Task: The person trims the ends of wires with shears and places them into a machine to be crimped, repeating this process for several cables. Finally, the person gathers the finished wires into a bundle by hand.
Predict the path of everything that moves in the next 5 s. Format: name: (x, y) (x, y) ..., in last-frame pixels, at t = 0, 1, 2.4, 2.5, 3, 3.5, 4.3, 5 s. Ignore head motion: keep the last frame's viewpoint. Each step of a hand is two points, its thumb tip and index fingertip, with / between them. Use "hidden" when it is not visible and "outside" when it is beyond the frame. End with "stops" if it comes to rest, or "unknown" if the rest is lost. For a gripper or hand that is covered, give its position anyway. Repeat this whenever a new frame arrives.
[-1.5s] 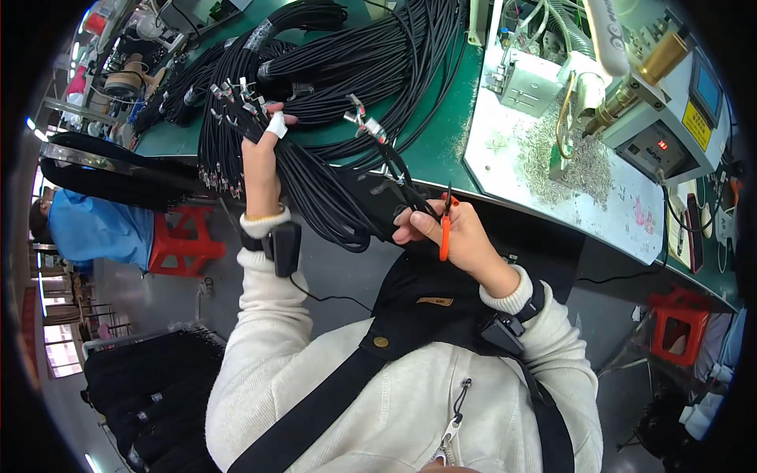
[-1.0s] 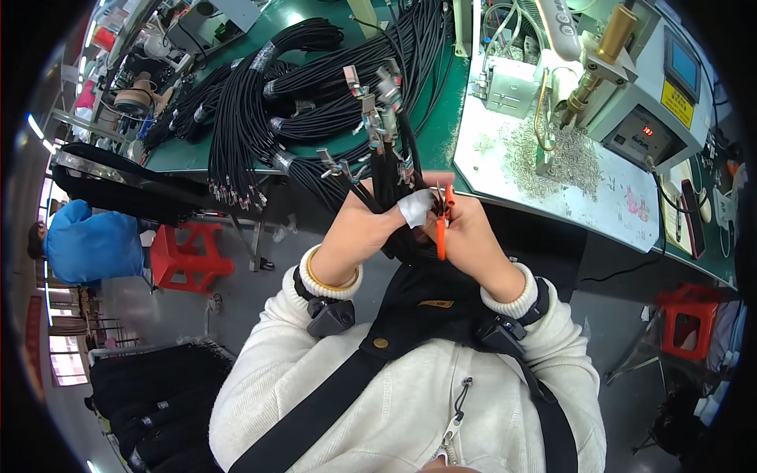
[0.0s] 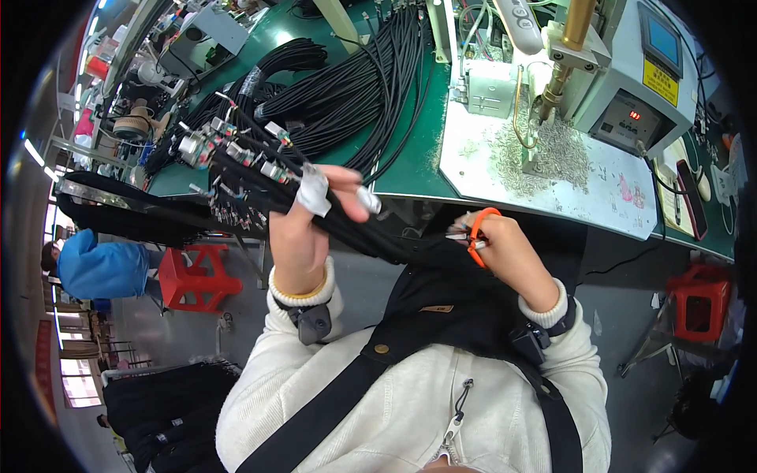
orange-handled shears: (475, 238) (607, 259) (522, 258) (526, 261) (549, 234) (545, 226) (541, 220) (536, 222)
bundle of black cables with metal connectors: (325, 215) (502, 222) (489, 227) (489, 229) (483, 206) (478, 200) (470, 195) (470, 191)
left hand: (337, 182)/(353, 160) (523, 233)/(533, 222) (508, 242)/(520, 227) (510, 236)/(519, 222) (505, 224)/(507, 214) (503, 220)/(504, 205) (490, 213)/(500, 200) (496, 209)/(497, 195)
right hand: (459, 232)/(458, 219) (576, 226)/(578, 186) (502, 259)/(506, 201) (503, 254)/(507, 203) (525, 212)/(524, 204) (523, 205)/(530, 224) (515, 210)/(513, 227) (511, 208)/(513, 220)

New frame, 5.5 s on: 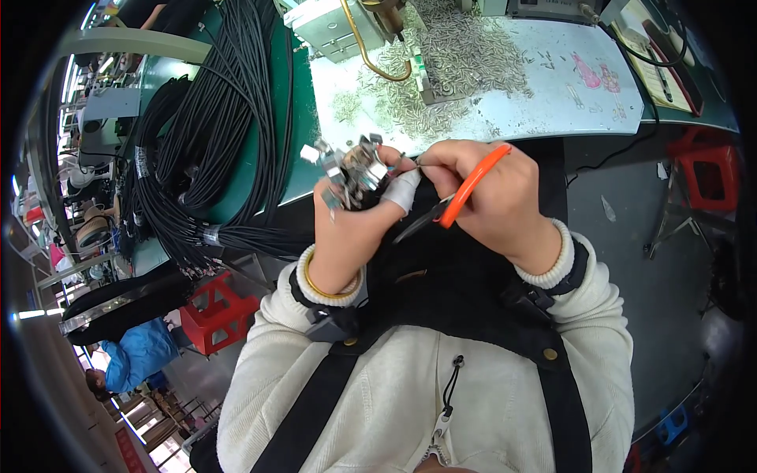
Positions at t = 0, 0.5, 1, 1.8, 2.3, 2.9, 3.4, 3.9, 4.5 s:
orange-handled shears: (455, 203) (461, 190) (461, 177) (457, 51) (460, 56) (470, 121) (456, 54) (459, 50) (462, 51)
bundle of black cables with metal connectors: (358, 180) (348, 173) (354, 123) (380, 153) (379, 159) (345, 142) (385, 165) (375, 152) (376, 157)
left hand: (410, 181)/(404, 160) (403, 181)/(398, 159) (393, 125)/(393, 117) (401, 73)/(397, 68) (401, 79)/(395, 70) (394, 137)/(392, 121) (401, 75)/(396, 68) (402, 71)/(396, 53) (395, 67)/(395, 61)
right hand: (436, 169)/(437, 163) (431, 196)/(448, 185) (430, 178)/(450, 188) (431, 62)/(434, 75) (431, 65)/(435, 75) (433, 120)/(431, 144) (436, 57)/(441, 71) (434, 62)/(430, 71) (430, 60)/(433, 71)

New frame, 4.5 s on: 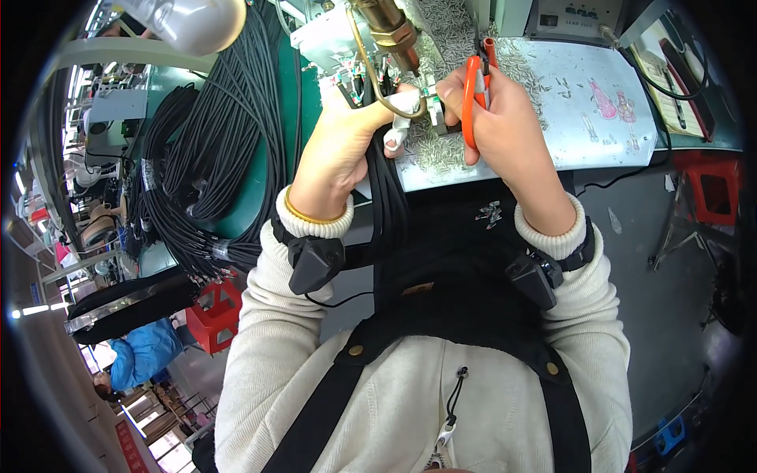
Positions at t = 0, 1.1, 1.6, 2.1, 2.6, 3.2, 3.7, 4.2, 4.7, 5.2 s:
orange-handled shears: (478, 78) (487, 165) (474, 219) (494, 208) (457, 209) (471, 77) (471, 76) (486, 135) (518, 135) (469, 72)
bundle of black cables with metal connectors: (386, 189) (374, 205) (375, 201) (367, 185) (367, 159) (388, 190) (390, 191) (357, 154) (386, 203) (388, 193)
left hand: (408, 96)/(408, 86) (430, 203)/(423, 186) (433, 202)/(428, 185) (423, 193)/(423, 175) (411, 167)/(413, 155) (406, 98)/(406, 96) (412, 103)/(407, 97) (408, 164)/(410, 151) (403, 127)/(407, 115) (408, 97)/(408, 95)
right hand: (444, 88)/(447, 97) (447, 186)/(456, 212) (456, 193)/(456, 185) (457, 207)/(467, 201) (437, 214)/(458, 220) (438, 87)/(442, 94) (439, 90)/(442, 97) (444, 149)/(449, 149) (480, 139)/(480, 145) (439, 86)/(442, 94)

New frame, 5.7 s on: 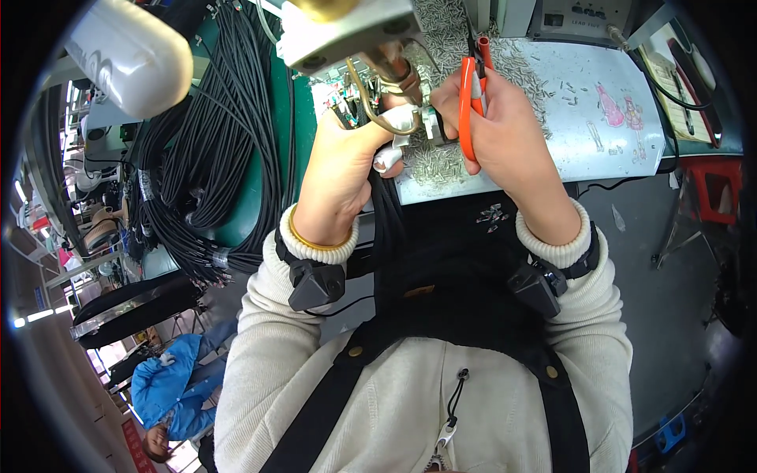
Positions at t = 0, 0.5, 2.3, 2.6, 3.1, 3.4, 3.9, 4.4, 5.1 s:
orange-handled shears: (472, 80) (501, 123) (494, 215) (514, 211) (451, 225) (499, 126) (465, 89) (463, 86) (492, 192)
bundle of black cables with metal connectors: (386, 203) (377, 215) (398, 236) (369, 205) (357, 187) (387, 213) (384, 206) (385, 207) (395, 226)
left hand: (410, 112)/(401, 104) (387, 154)/(397, 146) (441, 219)/(435, 202) (426, 217)/(425, 199) (405, 192)/(404, 176) (400, 118)/(401, 111) (399, 110)/(400, 105) (402, 113)/(402, 104) (441, 231)/(440, 211)
right hand: (445, 98)/(441, 105) (458, 140)/(465, 142) (453, 212)/(458, 202) (454, 219)/(458, 207) (428, 238)/(453, 230) (451, 136)/(458, 146) (432, 97)/(436, 102) (434, 97)/(439, 107) (444, 201)/(446, 192)

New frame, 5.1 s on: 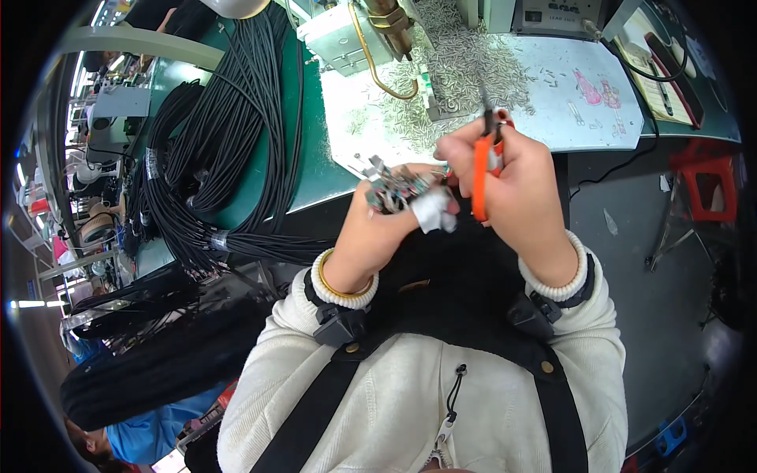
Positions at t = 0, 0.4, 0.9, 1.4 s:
orange-handled shears: (486, 151) (488, 156) (466, 198) (468, 200)
bundle of black cables with metal connectors: (396, 192) (390, 200) (377, 171) (382, 188)
left hand: (440, 197)/(439, 178) (437, 193)/(432, 176) (417, 188)/(414, 172) (427, 183)/(422, 166)
right hand: (443, 160)/(444, 153) (449, 146)/(459, 203) (441, 169)/(445, 172) (454, 169)/(449, 163)

